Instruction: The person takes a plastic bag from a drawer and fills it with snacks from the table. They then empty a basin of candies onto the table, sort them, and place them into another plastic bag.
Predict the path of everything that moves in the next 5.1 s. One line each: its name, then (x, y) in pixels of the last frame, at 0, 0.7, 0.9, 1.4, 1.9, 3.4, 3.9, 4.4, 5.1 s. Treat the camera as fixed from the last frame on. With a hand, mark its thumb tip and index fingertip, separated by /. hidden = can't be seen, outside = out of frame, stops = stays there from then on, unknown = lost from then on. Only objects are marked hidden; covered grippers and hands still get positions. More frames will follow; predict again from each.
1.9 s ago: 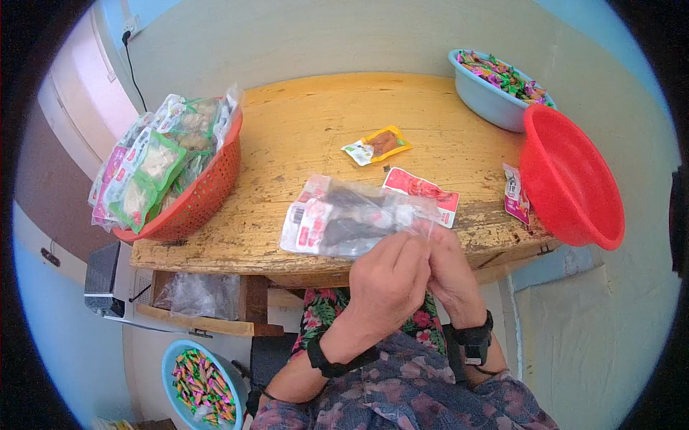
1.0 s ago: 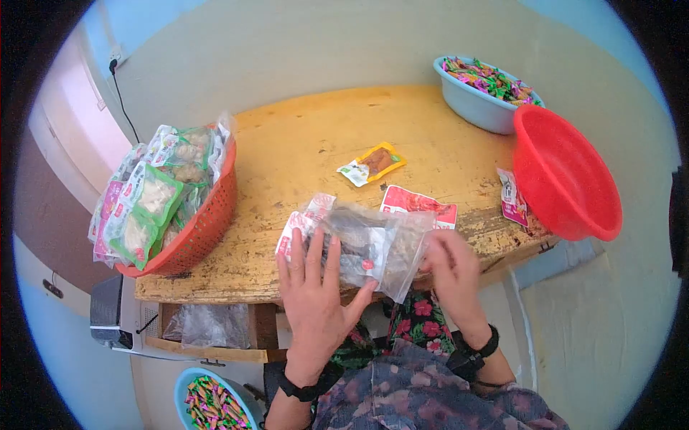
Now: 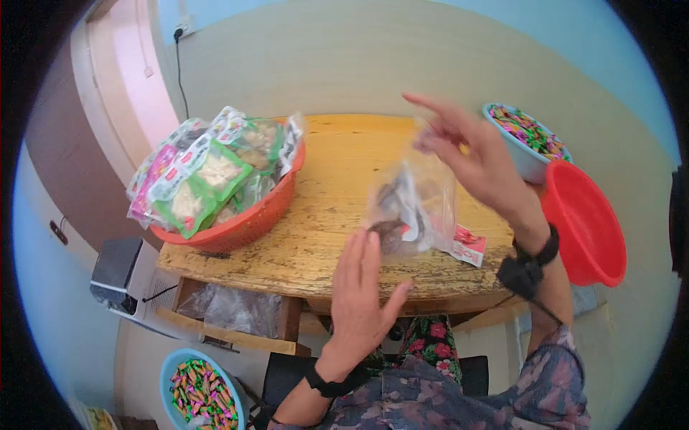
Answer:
clear zip bag with dark snack packs: (411, 204) (368, 221) (383, 213) (413, 211) (411, 201) (341, 165) (236, 153) (235, 167) (247, 157)
left hand: (402, 283)/(373, 234) (362, 218)/(362, 207) (365, 214)/(366, 202) (354, 182)/(363, 179) (353, 175)/(365, 171) (313, 125)/(307, 139) (216, 120)/(213, 144) (215, 144)/(200, 163) (234, 179)/(235, 148)
right hand: (429, 142)/(410, 98) (365, 184)/(336, 130) (418, 200)/(422, 111) (436, 155)/(423, 154) (456, 151)/(439, 160) (469, 228)/(463, 235) (457, 255)/(451, 262) (449, 276)/(443, 279) (436, 317)/(431, 320)

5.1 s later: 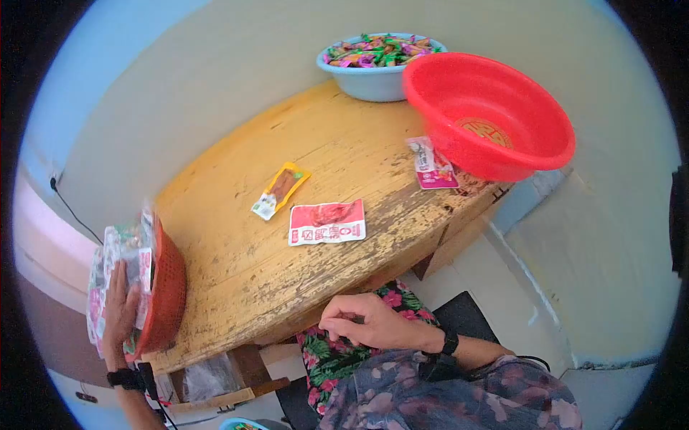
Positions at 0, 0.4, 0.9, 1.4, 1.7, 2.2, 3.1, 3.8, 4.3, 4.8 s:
red and white snack packet: (327, 221) (327, 221) (327, 221) (327, 221) (330, 220) (282, 190) (406, 166) (352, 153) (402, 133) (402, 133)
yellow snack packet: (281, 190) (281, 190) (281, 190) (281, 190) (281, 190) (331, 184) (435, 175) (369, 158) (378, 112) (378, 112)
magenta snack packet: (432, 164) (432, 164) (432, 164) (432, 164) (432, 164) (432, 164) (432, 164) (382, 156) hidden hidden
left hand: (134, 290)/(122, 264) (116, 275)/(103, 255) (313, 312)/(307, 285) (319, 239)/(320, 207) (321, 234)/(308, 196) (284, 202)/(272, 190) (424, 165)/(423, 158) (359, 158)/(356, 147) (381, 108)/(375, 116) (328, 228)/(330, 212)
right hand: (325, 326)/(326, 328) (353, 345)/(355, 346) (367, 335)/(369, 335) stops

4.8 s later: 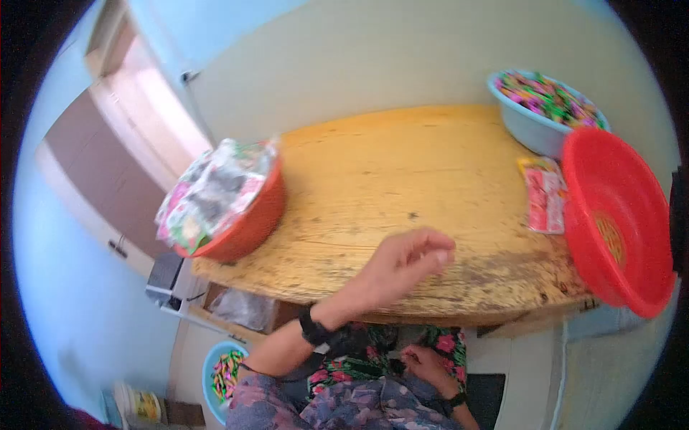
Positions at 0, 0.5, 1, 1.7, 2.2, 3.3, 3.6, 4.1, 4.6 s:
orange basket of snack bags: (229, 210) (229, 210) (229, 208) (251, 164) stops
left hand: (437, 258)/(446, 243) (221, 270)/(176, 250) (235, 244)/(178, 232) (250, 187)/(212, 175) (236, 209)/(202, 188) (322, 362)/(327, 358) (287, 358)/(290, 354) (266, 350)/(268, 346) (320, 368)/(325, 365)
right hand: (402, 358)/(402, 356) (398, 359)/(400, 355) (401, 357)/(403, 354) (400, 363)/(400, 360) (405, 359)/(404, 354) (420, 347)/(418, 344) stops

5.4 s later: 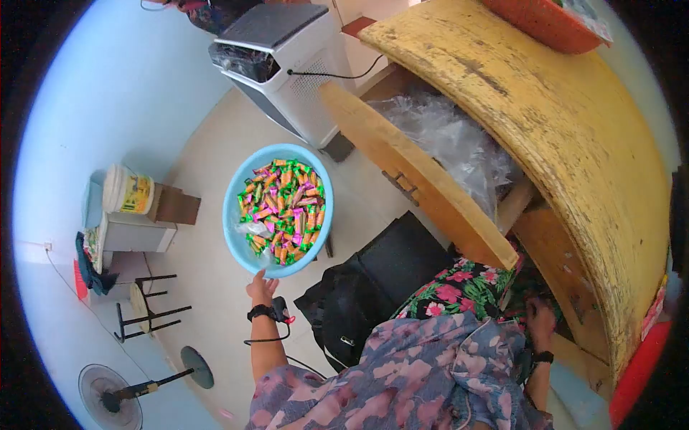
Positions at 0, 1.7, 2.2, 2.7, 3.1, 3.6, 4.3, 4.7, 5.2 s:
blue basin with flower print: (278, 211) (260, 181) (391, 181) (614, 209) (668, 223) (663, 309) (669, 285) hidden hidden
pile of green and purple wrapped candies: (281, 211) (260, 181) (394, 188) (623, 226) (674, 247) hidden hidden hidden hidden
left hand: (261, 267)/(259, 273) (276, 278)/(269, 266) unknown
right hand: (530, 305)/(531, 300) (376, 265)/(379, 203) unknown

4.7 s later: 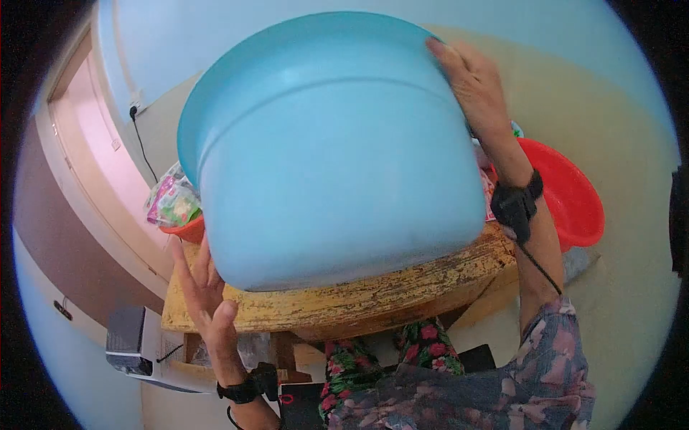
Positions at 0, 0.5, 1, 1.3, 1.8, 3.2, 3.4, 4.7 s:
blue basin with flower print: (334, 156) (356, 139) (380, 123) (378, 121) (357, 109) (340, 108) (330, 99) (293, 227)
pile of green and purple wrapped candies: hidden hidden hidden (462, 186) (407, 214) stops
left hand: (227, 301)/(180, 238) (296, 240)/(280, 222) (332, 205)/(316, 191) (321, 206)/(297, 185) (288, 201)/(261, 169) (256, 203)/(254, 182) (236, 195)/(238, 176) (211, 326)/(220, 307)
right hand: (431, 45)/(437, 59) (439, 45)/(439, 65) (466, 73)/(460, 76) (463, 81)/(460, 90) (453, 73)/(451, 79) (472, 61)/(462, 71) (488, 40)/(469, 51) (352, 314)/(343, 307)

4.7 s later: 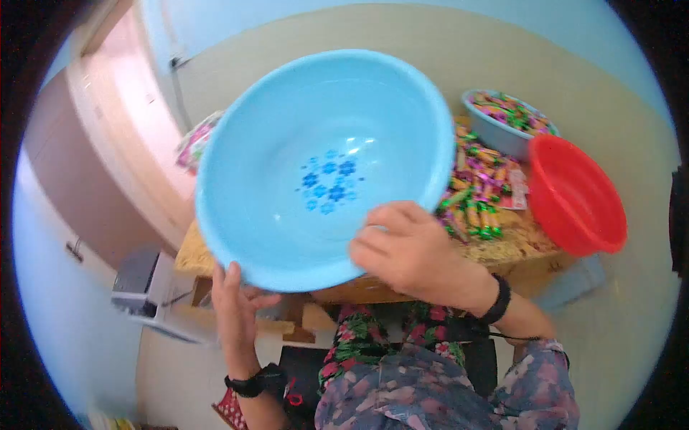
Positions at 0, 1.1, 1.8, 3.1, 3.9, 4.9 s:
blue basin with flower print: (325, 172) (323, 141) (443, 121) (410, 130) (607, 220) (588, 202)
red plastic basin: (576, 196) (591, 197) (650, 219) (559, 93) stops
left hand: (223, 264)/(236, 250) (257, 284)/(254, 270) (346, 240)/(334, 205) (326, 274)/(313, 243) (559, 211)/(551, 200) (518, 150)/(511, 139)
right hand: (372, 266)/(364, 256) (586, 253)/(600, 248) (633, 285)/(643, 280) (557, 209)/(554, 203) (606, 319)/(611, 307) (606, 280)/(619, 274)

